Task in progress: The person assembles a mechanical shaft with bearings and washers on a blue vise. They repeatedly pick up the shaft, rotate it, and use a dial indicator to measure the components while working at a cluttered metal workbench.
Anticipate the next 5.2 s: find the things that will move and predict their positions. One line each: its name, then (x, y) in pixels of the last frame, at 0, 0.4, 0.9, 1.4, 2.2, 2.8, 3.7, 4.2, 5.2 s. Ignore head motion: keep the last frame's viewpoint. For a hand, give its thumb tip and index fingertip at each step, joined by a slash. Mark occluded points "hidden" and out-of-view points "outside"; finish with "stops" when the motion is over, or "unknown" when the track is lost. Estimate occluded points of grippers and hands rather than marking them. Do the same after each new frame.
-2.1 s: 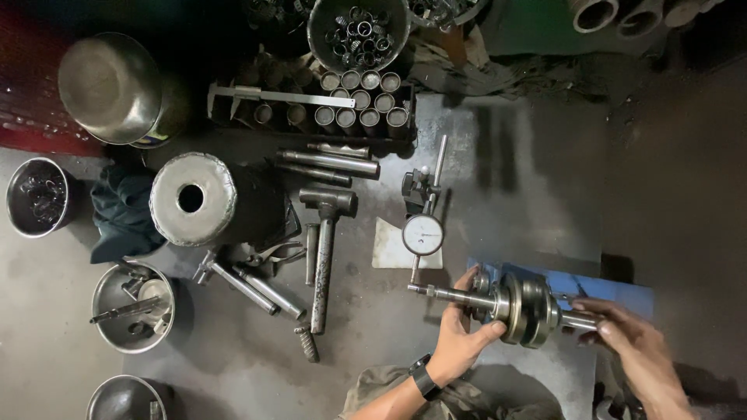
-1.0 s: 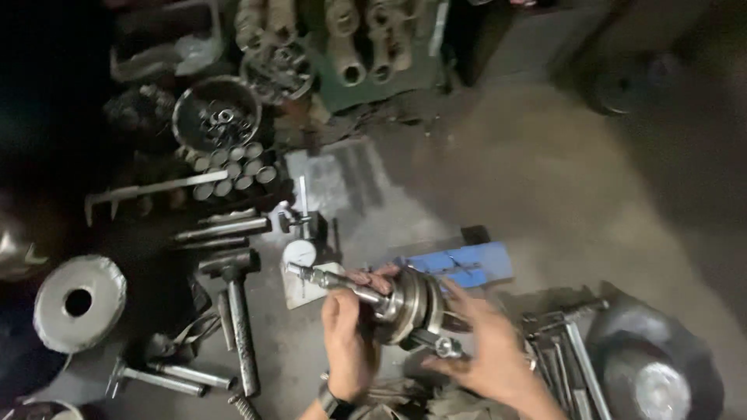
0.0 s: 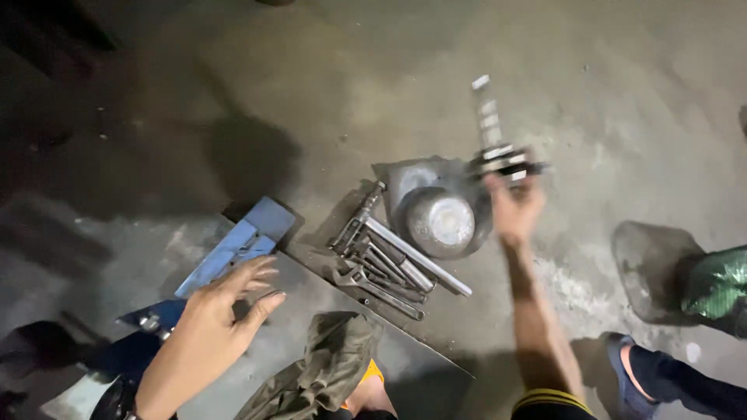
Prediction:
steel crankshaft with bearings and connecting rod: (503, 166) (462, 206) (300, 279) (133, 358) (155, 341) (179, 326) (184, 326) (165, 335) (70, 388)
left hand: (277, 300)/(271, 262) (275, 320)/(269, 283) (242, 338)/(225, 308) (117, 406)/(105, 399) (141, 384)/(136, 381) (127, 388)/(90, 366) (112, 400)/(92, 367) (117, 397)/(94, 374) outside
right hand: (490, 178)/(522, 149) (450, 215)/(477, 188) (332, 310)/(306, 227) (165, 330)/(145, 315) (178, 319)/(162, 304) (239, 256)/(251, 268) (246, 253)/(259, 265) (227, 290)/(222, 273) (103, 388)/(80, 380)

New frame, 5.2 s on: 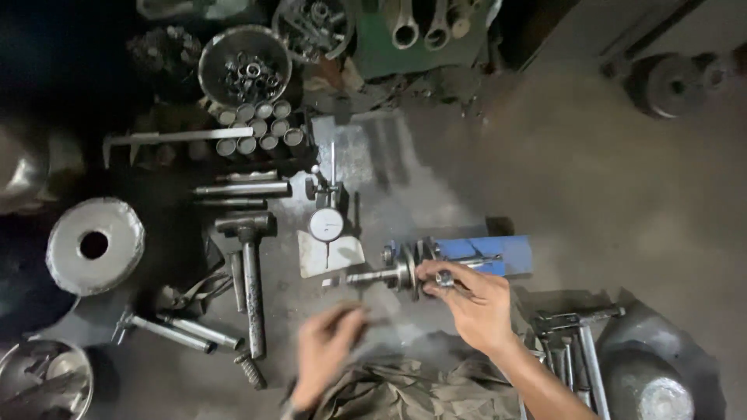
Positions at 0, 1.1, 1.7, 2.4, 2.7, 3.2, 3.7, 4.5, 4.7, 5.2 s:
off-white flared sheet: (329, 254) (329, 254) (329, 254) (329, 254) (329, 254) (329, 256) (343, 248) stops
left hand: (352, 314)/(356, 306) (376, 284)/(378, 273) (375, 286)/(379, 282) (395, 289)/(374, 253) (394, 290)/(375, 255) (301, 266)/(294, 260) (369, 290)/(353, 264) (395, 290)/(378, 258) stops
right hand: (431, 288)/(427, 272) (466, 282)/(466, 263) (461, 280)/(458, 261) (491, 265)/(487, 275) (491, 270)/(487, 266) (490, 264)/(486, 270) (497, 264)/(490, 266) (496, 261)/(490, 268) (491, 273)/(489, 264) (494, 264)/(490, 265)

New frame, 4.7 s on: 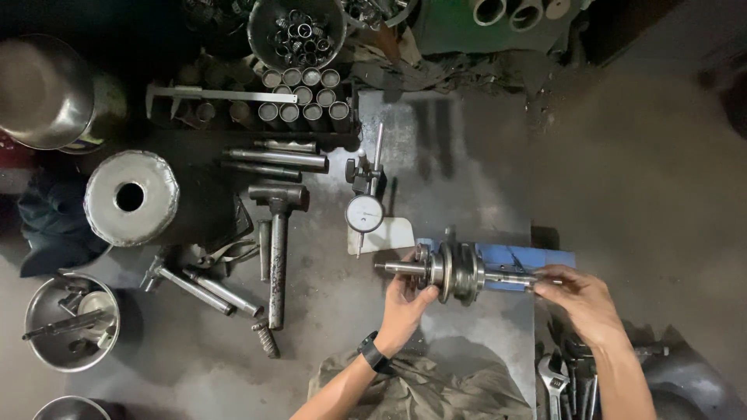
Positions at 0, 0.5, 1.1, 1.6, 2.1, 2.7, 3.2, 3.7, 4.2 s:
steel crankshaft with bearings and connecting rod: (459, 272) (460, 272) (459, 273) (459, 274) (459, 273) (455, 275) (457, 279) (461, 289) (470, 295)
dial indicator on magnetic stand: (365, 201) (365, 201) (365, 201) (365, 201) (365, 201) (367, 201) (365, 206) (416, 213) (414, 213)
left hand: (436, 289)/(420, 251) (435, 288)/(419, 251) (436, 289)/(419, 250) (436, 288)/(419, 251) (436, 289)/(419, 251) (373, 218)/(342, 183) (368, 201)/(361, 166) (402, 206)/(390, 165) (398, 210)/(392, 164)
right hand: (539, 287)/(537, 276) (543, 277)/(536, 278) (545, 278)/(537, 283) (543, 284)/(535, 276) (537, 290)/(535, 271) (565, 265)/(541, 271) (573, 271)/(548, 275) (572, 277)/(542, 281) (558, 287)/(547, 295)

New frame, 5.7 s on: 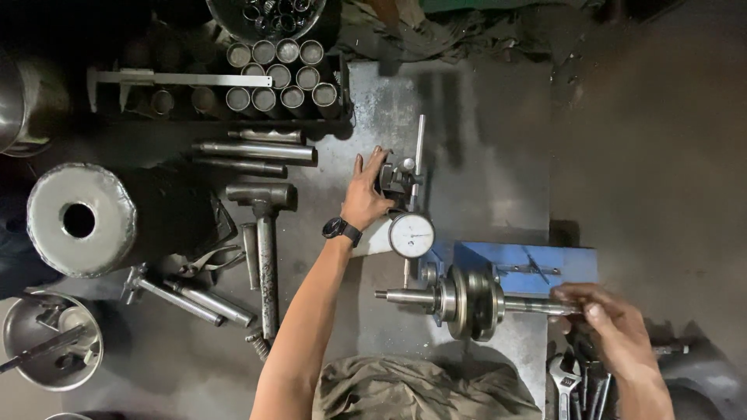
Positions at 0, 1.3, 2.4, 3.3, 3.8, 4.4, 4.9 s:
steel crankshaft with bearings and connecting rod: (473, 301) (466, 297) (604, 372) outside (544, 396) (468, 323) (465, 318)
dial indicator on magnetic stand: (409, 219) (403, 236) stops
left hand: (391, 201)/(386, 151) (382, 293)/(387, 261) outside/(688, 373) (576, 410)/(577, 380) (464, 375)/(467, 370) (416, 326)/(416, 321) (418, 328)/(405, 295)
right hand: (585, 304)/(563, 293) (567, 300)/(561, 307) (635, 404)/(621, 373) outside outside/(593, 359) (480, 376)/(483, 289) (485, 373)/(496, 282)

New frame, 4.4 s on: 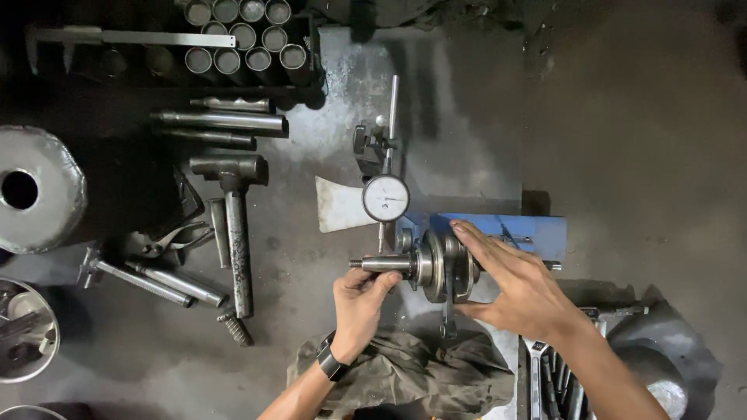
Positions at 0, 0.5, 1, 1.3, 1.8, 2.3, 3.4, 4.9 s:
steel crankshaft with bearings and connecting rod: (447, 266) (443, 263) (439, 267) (438, 268) (437, 268) (438, 268) (458, 300) (708, 419)
left hand: (395, 276)/(395, 272) (397, 275)/(384, 245) (419, 288)/(390, 233) (417, 286)/(387, 232) (415, 287)/(387, 232) (417, 286)/(396, 237) (404, 272)/(448, 281) (540, 346)/(544, 311)
right hand: (459, 314)/(461, 224) (464, 313)/(473, 220) (530, 261)/(523, 266) (530, 268)/(522, 269) (536, 271)/(525, 260) (528, 279)/(529, 264) (553, 319)/(515, 316) (685, 419)/outside

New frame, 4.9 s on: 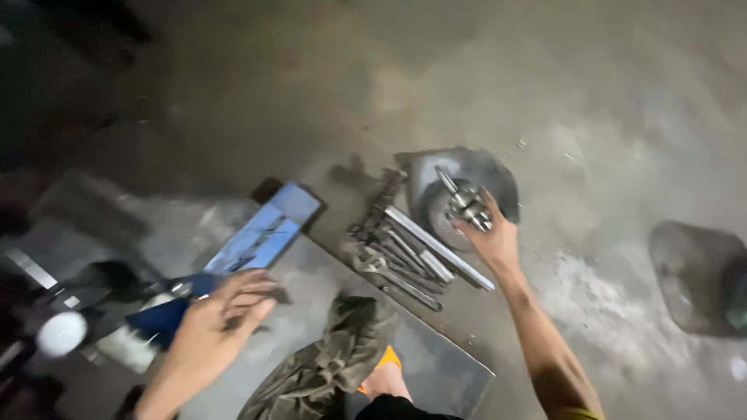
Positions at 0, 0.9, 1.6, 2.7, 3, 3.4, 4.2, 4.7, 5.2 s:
steel crankshaft with bearings and connecting rod: (469, 209) (152, 325) (167, 315) (201, 314) (203, 314) (198, 316) (199, 315) (196, 317) (204, 315)
left hand: (265, 303)/(263, 273) (141, 369)/(143, 363) (162, 356)/(165, 347) (144, 360)/(120, 337) (152, 360)/(132, 338) (139, 366)/(132, 337) (137, 368)/(129, 339) (145, 365)/(129, 339) (155, 362)/(137, 339)
right hand: (460, 223)/(487, 186) (189, 350)/(88, 295) (189, 343)/(113, 290) (279, 241)/(281, 245) (277, 248)/(276, 242) (277, 259)/(267, 237) (283, 253)/(273, 239) (280, 254)/(270, 240) (276, 241)/(282, 245)

